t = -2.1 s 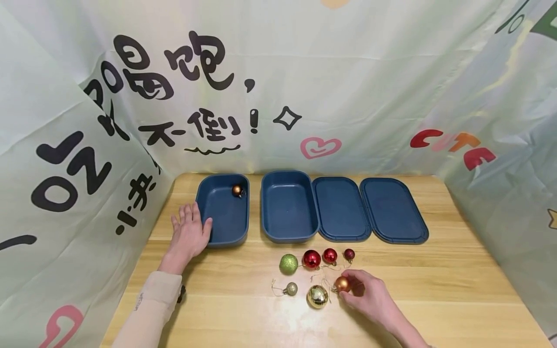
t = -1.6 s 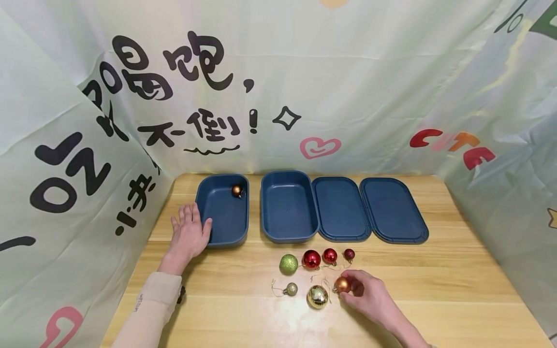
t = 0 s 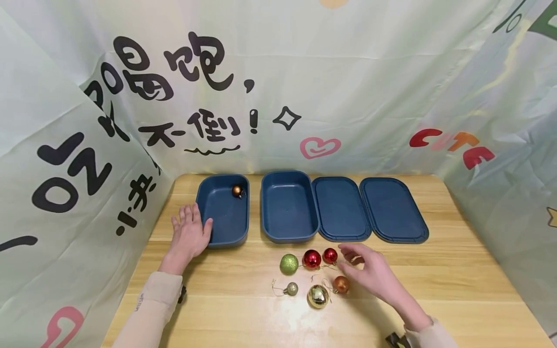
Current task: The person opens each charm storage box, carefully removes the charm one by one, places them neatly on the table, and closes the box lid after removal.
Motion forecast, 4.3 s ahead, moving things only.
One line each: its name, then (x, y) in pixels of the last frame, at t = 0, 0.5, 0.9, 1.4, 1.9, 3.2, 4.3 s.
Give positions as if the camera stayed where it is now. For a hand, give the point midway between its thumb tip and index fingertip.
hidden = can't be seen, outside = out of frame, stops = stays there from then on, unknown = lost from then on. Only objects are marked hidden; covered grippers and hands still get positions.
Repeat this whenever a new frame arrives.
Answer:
copper ball ornament: (238, 190) (238, 190) (238, 190) (238, 190) (238, 190) hidden (218, 207)
right hand: (343, 257) (307, 221) (281, 203) (255, 192) (242, 185) (232, 188) (222, 209)

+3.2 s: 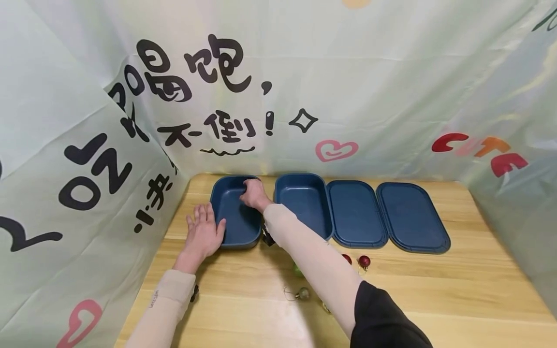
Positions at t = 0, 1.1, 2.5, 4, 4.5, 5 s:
copper ball ornament: hidden (232, 207) (244, 206) (297, 229) (322, 235) (344, 244)
right hand: (245, 189) (235, 209) (246, 209) (301, 232) (327, 239) (351, 247)

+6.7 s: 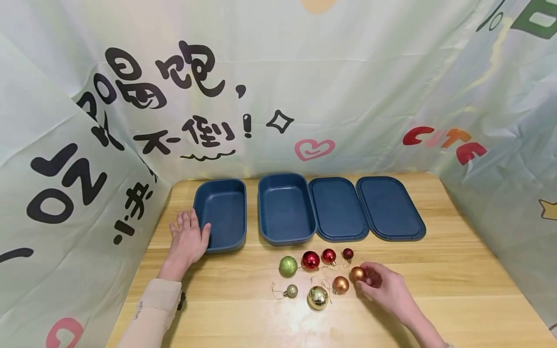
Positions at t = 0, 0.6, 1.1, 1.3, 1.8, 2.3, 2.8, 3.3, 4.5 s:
right hand: (364, 278) (365, 280) (365, 281) (365, 280) (373, 270) (386, 231) (385, 212) (412, 203) (428, 214)

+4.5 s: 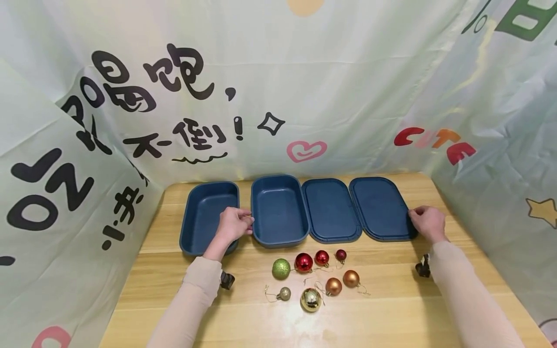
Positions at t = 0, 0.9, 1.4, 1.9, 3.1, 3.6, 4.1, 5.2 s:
blue plastic box lid: (383, 209) (384, 206) (385, 202) (386, 199) (383, 191) (372, 187) (359, 188) (328, 188)
right hand: (420, 213) (420, 209) (424, 199) (423, 191) (408, 178) (397, 175) (382, 175) (346, 176)

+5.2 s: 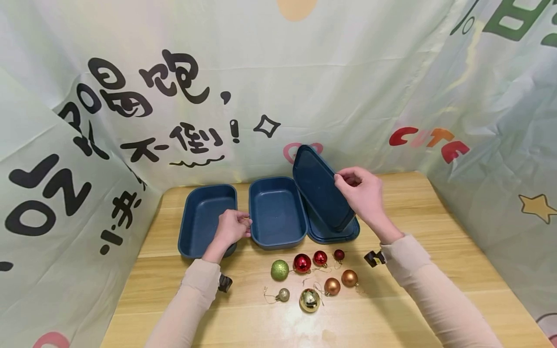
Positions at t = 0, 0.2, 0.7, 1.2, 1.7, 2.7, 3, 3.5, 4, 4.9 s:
blue plastic box lid: (323, 189) (319, 189) (309, 192) (305, 192) (300, 193) (298, 191) (298, 187) (300, 189) (299, 189) (296, 189)
left hand: (255, 220) (255, 220) (254, 208) (274, 176) (297, 168) (301, 167) (302, 165) (304, 165) (304, 165) (295, 165)
right hand: (341, 176) (337, 177) (325, 180) (321, 181) (315, 184) (312, 183) (317, 184) (316, 195) (312, 200) (307, 201)

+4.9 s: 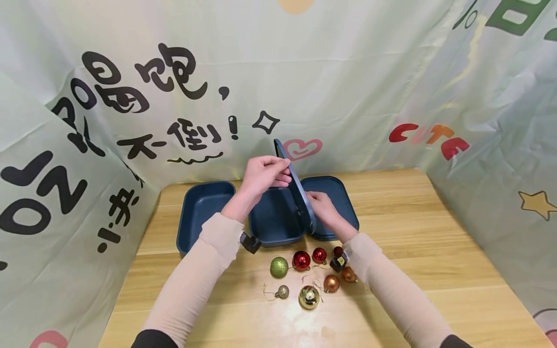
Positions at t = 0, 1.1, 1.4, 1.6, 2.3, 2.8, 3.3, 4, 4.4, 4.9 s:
blue plastic box lid: (295, 187) (281, 196) (280, 199) (278, 203) (275, 205) (276, 206) (275, 205) (275, 201) stops
left hand: (294, 162) (255, 190) (254, 192) (255, 196) (251, 206) (254, 204) (254, 202) (255, 200) stops

